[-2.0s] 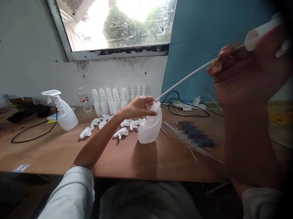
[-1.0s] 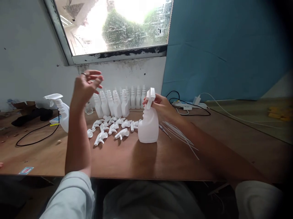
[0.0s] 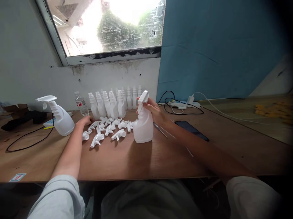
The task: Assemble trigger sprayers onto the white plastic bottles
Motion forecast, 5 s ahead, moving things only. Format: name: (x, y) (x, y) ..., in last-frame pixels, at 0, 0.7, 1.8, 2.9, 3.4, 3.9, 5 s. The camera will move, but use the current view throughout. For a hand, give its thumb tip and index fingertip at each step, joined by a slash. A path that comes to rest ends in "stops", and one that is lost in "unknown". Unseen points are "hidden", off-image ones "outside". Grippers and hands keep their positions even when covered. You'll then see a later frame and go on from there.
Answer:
white plastic bottle: (143, 128) (144, 129) (141, 132) (141, 133) (140, 135) (142, 134) (67, 124)
white trigger sprayer with dip tube: (143, 99) (143, 98) (144, 98) (142, 100) (142, 99) (143, 99) (52, 99)
left hand: (91, 125)/(94, 124) (139, 94)/(137, 95) (142, 96)/(137, 100) (140, 97)/(133, 104) (141, 98)/(133, 104) (128, 92)/(127, 103) (68, 129)/(61, 133)
right hand: (143, 104)/(140, 102) (140, 104)/(141, 99) (138, 106)/(141, 99) (140, 105)/(142, 105) (132, 110)/(140, 101) (135, 109)/(145, 101) (162, 138)/(160, 132)

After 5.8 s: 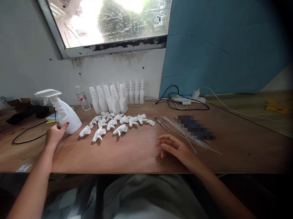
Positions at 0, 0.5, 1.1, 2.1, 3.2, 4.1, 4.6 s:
right hand: (162, 144)/(160, 140) (157, 177)/(156, 181) (158, 207)/(149, 200) (157, 189)/(153, 188) (153, 184)/(155, 190) (153, 184)/(158, 187) (154, 179)/(157, 187)

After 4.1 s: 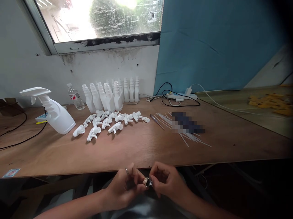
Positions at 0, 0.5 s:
left hand: (144, 188)/(135, 185) (148, 182)/(145, 178)

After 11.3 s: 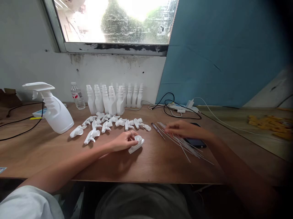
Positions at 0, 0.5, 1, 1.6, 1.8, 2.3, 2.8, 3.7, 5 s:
left hand: (139, 142)/(140, 138) (140, 144)/(142, 139) (140, 145)/(142, 140) (137, 144)/(140, 130) (136, 143)/(139, 135) (138, 145)/(139, 139) (138, 144)/(141, 140) (139, 144)/(140, 140) (138, 145)/(139, 134)
right hand: (165, 131)/(167, 135) (148, 129)/(148, 127) (147, 125)/(145, 126) (143, 141)/(140, 139) (143, 140)/(141, 141) (142, 141)/(140, 142) (142, 141)/(139, 139) (140, 141)/(140, 142) (167, 127)/(171, 129)

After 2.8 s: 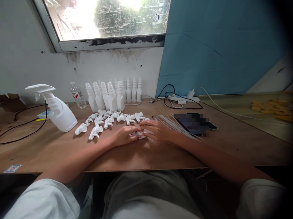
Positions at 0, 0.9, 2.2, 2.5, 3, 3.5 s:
thin white dip tube: hidden hidden (166, 115) (165, 93) (157, 104) (157, 106)
right hand: (143, 133)/(141, 132) (141, 133)/(141, 134) (167, 119)/(172, 121) (160, 105)/(162, 105) (152, 114)/(152, 116) (152, 117)/(149, 117)

